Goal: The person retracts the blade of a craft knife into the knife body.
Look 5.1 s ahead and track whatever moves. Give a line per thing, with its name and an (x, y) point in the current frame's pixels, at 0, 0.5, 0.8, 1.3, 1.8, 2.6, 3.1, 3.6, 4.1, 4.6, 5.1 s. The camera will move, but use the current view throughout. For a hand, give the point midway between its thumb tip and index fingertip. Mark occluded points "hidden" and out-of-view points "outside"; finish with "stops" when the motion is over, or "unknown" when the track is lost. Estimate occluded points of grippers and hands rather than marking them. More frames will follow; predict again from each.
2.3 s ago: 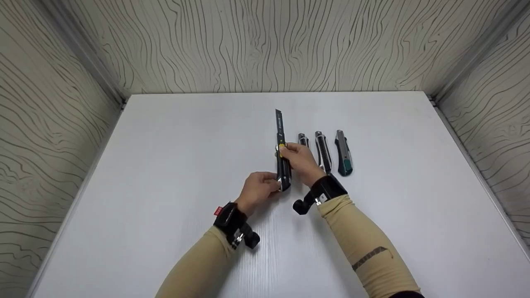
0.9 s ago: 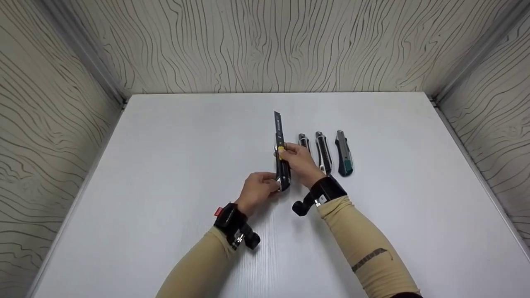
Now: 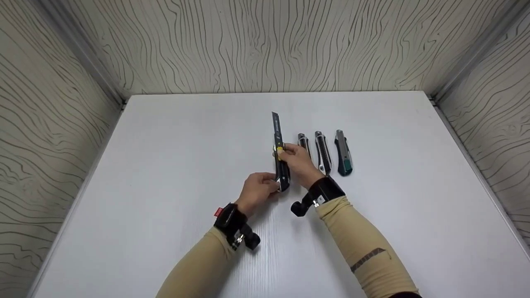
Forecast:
left hand: (286, 188) (286, 186) (286, 186) (283, 187) (281, 187) (276, 187) stops
right hand: (284, 158) (283, 155) (283, 155) (282, 156) (279, 157) (276, 157) stops

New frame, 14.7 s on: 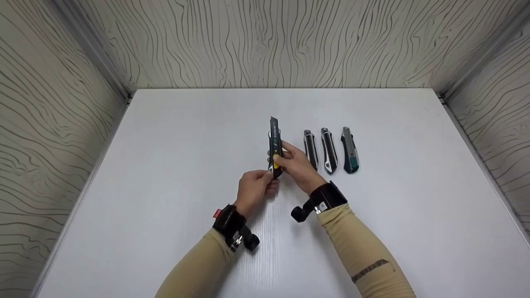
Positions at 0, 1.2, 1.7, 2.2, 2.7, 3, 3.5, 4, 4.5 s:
left hand: (281, 182) (282, 183) (281, 182) (283, 183) (283, 183) (283, 185) (284, 182) (268, 177) (266, 178)
right hand: (282, 156) (282, 161) (281, 161) (284, 162) (284, 162) (285, 162) (289, 161) stops

